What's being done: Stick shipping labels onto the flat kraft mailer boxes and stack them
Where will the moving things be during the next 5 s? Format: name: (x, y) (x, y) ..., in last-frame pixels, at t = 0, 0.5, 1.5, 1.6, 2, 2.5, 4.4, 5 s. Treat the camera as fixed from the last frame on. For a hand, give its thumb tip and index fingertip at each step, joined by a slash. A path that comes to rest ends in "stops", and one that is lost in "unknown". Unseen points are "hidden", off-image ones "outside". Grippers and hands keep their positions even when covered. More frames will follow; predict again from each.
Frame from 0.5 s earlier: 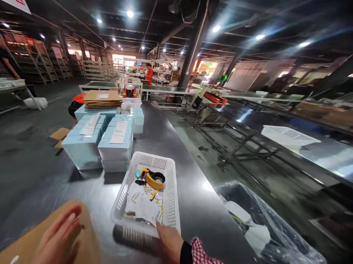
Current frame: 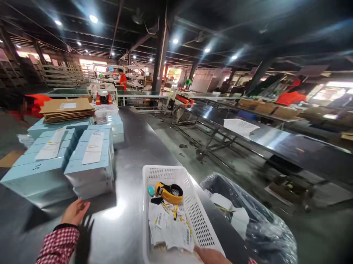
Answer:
white plastic basket with tools: (153, 206) (170, 202) stops
strip of white shipping labels: (94, 147) (94, 147) (104, 178) (117, 221) hidden hidden hidden hidden

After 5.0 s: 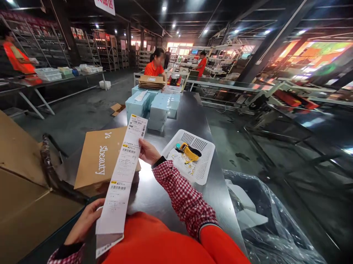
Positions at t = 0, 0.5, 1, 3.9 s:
strip of white shipping labels: (121, 180) (116, 185) (103, 188) (96, 162)
left hand: (108, 207)/(113, 199) (101, 224)/(101, 219) (83, 228)/(83, 228) (98, 174)/(99, 177)
right hand: (138, 140)/(134, 137) (134, 141)/(129, 138) (124, 144)/(118, 143) (102, 140)/(103, 150)

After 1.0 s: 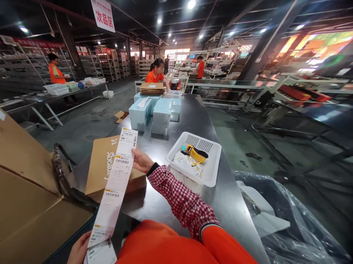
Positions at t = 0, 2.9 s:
strip of white shipping labels: (113, 192) (105, 167)
left hand: (96, 234)/(95, 234) (108, 179)/(108, 183)
right hand: (130, 149)/(125, 148) (110, 146)/(112, 155)

